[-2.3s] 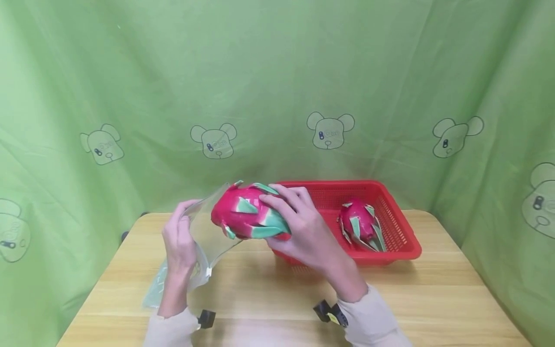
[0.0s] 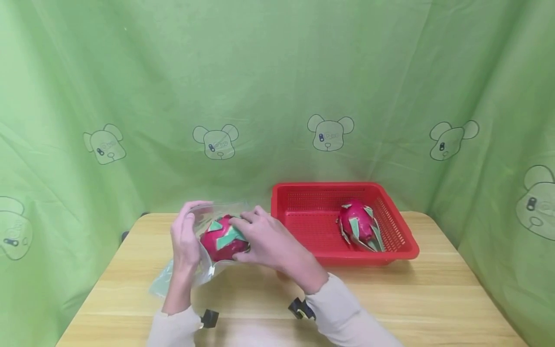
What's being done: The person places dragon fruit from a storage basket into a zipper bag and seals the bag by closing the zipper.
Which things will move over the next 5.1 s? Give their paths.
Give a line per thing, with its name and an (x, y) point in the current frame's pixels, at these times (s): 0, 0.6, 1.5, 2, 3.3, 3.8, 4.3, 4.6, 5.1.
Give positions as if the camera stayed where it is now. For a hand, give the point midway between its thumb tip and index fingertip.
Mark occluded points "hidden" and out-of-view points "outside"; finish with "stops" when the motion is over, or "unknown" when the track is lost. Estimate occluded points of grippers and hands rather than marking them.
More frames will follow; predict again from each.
pink dragon fruit: (225, 238) (221, 241) (216, 247) (214, 254) (216, 261) (218, 261) (218, 261) (212, 257) (214, 255)
right hand: (245, 239) (240, 242) (233, 250) (229, 254) (245, 237) (270, 232) (267, 240) (265, 234) (267, 228)

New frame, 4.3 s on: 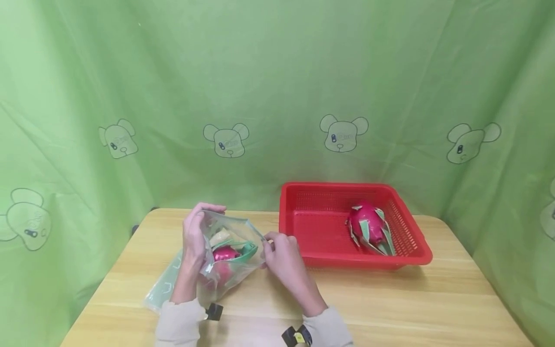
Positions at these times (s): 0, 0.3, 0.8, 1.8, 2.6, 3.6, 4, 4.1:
pink dragon fruit: (225, 260) (222, 257) (224, 255) (229, 253) (237, 258) (244, 264) stops
translucent zipper bag: (211, 260) (211, 258) (218, 255) (222, 242) (224, 240) (231, 233) stops
left hand: (226, 210) (224, 209) (220, 207) (215, 193) (207, 184) (210, 169) stops
right hand: (275, 241) (274, 235) (276, 229) (277, 209) (278, 197) (286, 182) (274, 175) (269, 171)

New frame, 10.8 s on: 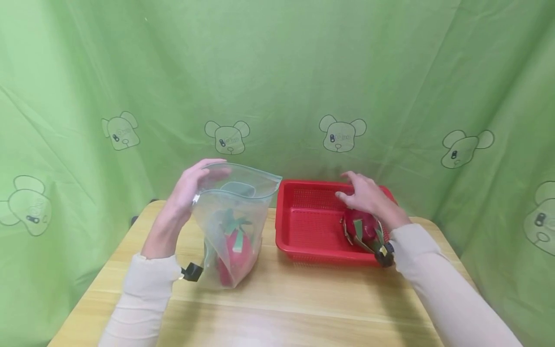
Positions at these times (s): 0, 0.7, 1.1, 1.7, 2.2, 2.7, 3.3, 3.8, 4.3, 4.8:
pink dragon fruit: (362, 227) (362, 227) (362, 227) (360, 223) (358, 223) (357, 224) (356, 220) (362, 210) (365, 202) (365, 195)
right hand: (351, 185) (361, 201) (365, 218) (364, 212) (366, 210) (367, 217) (370, 211) (376, 202) (379, 197) (379, 198)

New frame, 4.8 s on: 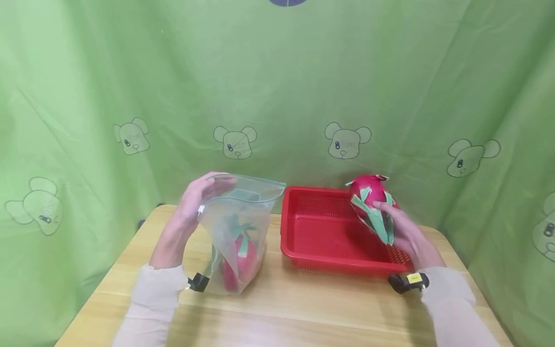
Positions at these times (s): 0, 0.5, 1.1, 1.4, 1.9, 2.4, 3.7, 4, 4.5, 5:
pink dragon fruit: (370, 200) (377, 199) (381, 193) (390, 189) (398, 184) (404, 179) (400, 159) (392, 157) (380, 154) (376, 147)
right hand: (385, 204) (393, 199) (396, 202) (405, 201) (411, 198) (420, 196) (428, 179) (425, 176) (413, 171) (412, 165)

